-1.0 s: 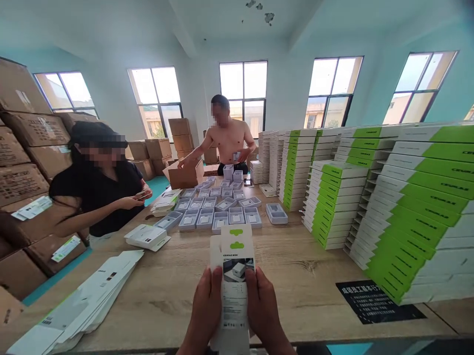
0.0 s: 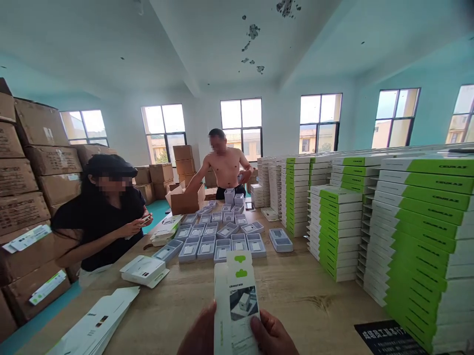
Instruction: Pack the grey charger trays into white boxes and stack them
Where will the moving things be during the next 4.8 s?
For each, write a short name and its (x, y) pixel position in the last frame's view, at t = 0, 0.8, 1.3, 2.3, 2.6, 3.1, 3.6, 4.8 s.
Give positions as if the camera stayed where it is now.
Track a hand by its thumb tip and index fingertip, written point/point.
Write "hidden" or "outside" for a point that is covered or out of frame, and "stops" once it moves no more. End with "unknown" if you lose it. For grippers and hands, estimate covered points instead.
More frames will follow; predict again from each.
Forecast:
white and green charger box: (237, 308) (255, 323) (256, 330) (249, 318) (250, 317) (250, 317) (250, 318) (243, 303)
left hand: (222, 297)/(242, 310) (234, 345)/(257, 302) (243, 336)/(251, 298) (238, 330)/(259, 302) (240, 326)/(257, 309) (242, 333)/(248, 317) (240, 336)/(244, 318) (232, 311)/(232, 292)
right hand: (252, 317)/(236, 322) (266, 299)/(249, 297) (256, 308)/(269, 341) (266, 330)/(258, 318) (259, 323)/(256, 325) (259, 307)/(260, 307) (262, 311)/(265, 305) (253, 306)/(250, 289)

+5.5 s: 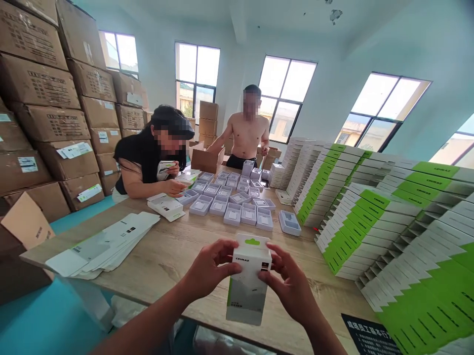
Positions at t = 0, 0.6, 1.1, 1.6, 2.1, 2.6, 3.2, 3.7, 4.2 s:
white and green charger box: (249, 280) (251, 267) (249, 251) (247, 243) (244, 238) (229, 227) (251, 248) (247, 244) (249, 249)
left hand: (243, 269)/(239, 250) (240, 251)/(237, 229) (241, 242)/(243, 234) (238, 232)/(232, 227) (229, 231)/(223, 217) (229, 236)/(231, 236) (235, 247)/(242, 233) (242, 245)/(240, 235) (244, 241)/(244, 238)
right hand: (261, 273)/(264, 246) (263, 268)/(258, 252) (256, 238)/(252, 234) (259, 237)/(255, 231) (258, 239)/(251, 239) (266, 237)/(253, 242) (254, 247)/(250, 237) (247, 253)/(248, 238) (252, 251)/(248, 239)

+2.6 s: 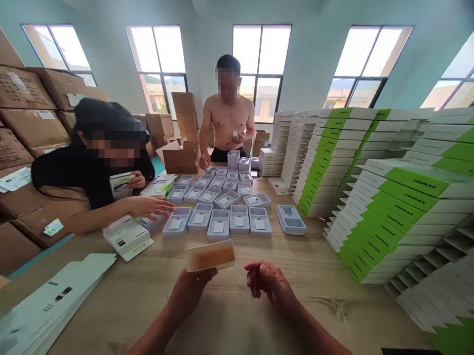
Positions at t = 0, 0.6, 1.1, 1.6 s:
white and green charger box: (210, 257) (243, 289) (237, 283) (239, 299)
left hand: (212, 272)/(216, 268) (220, 290)/(228, 265) (226, 295)/(224, 275) (223, 303)/(228, 284)
right hand: (261, 270)/(245, 275) (246, 287)/(239, 272) (240, 293)/(239, 267) (245, 294)/(239, 272)

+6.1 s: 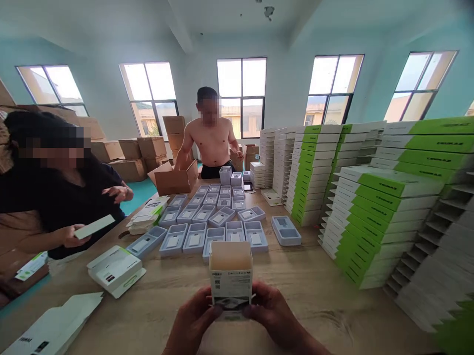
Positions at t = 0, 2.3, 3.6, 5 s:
white and green charger box: (232, 281) (233, 301) (241, 323) (228, 308)
right hand: (244, 316)/(236, 298) (240, 324)/(234, 306) (260, 326)/(261, 291) (250, 317)/(241, 294)

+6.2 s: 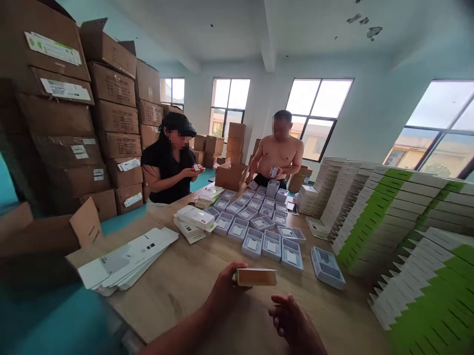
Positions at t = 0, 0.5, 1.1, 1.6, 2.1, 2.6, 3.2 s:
white and green charger box: (256, 278) (248, 274) (248, 273) (253, 271) (253, 273) (268, 262) (262, 267)
left hand: (250, 285)/(248, 270) (249, 279)/(245, 263) (249, 279)/(248, 267) (254, 283)/(255, 277) (256, 285)/(257, 280) (263, 293)/(258, 274) (257, 283)/(259, 276)
right hand: (286, 293)/(270, 300) (280, 298)/(270, 302) (278, 298)/(269, 302) (270, 306)/(266, 298) (268, 306)/(261, 312) (273, 294)/(267, 307) (271, 298)/(267, 302)

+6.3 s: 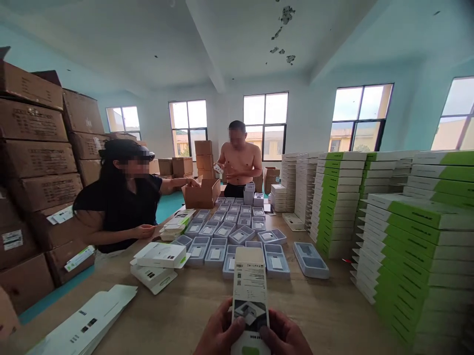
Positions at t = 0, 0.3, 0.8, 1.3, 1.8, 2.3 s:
white and green charger box: (250, 299) (247, 301) (254, 311) (251, 323) (247, 331) hidden
left hand: (242, 320)/(249, 305) (243, 315)/(247, 302) (234, 318)/(232, 296) (226, 311)/(229, 292) (225, 293)/(222, 284) unknown
right hand: (262, 331)/(249, 318) (263, 329)/(253, 318) (270, 315)/(261, 316) (272, 316)/(263, 311) (266, 325)/(259, 312) (278, 305)/(270, 306)

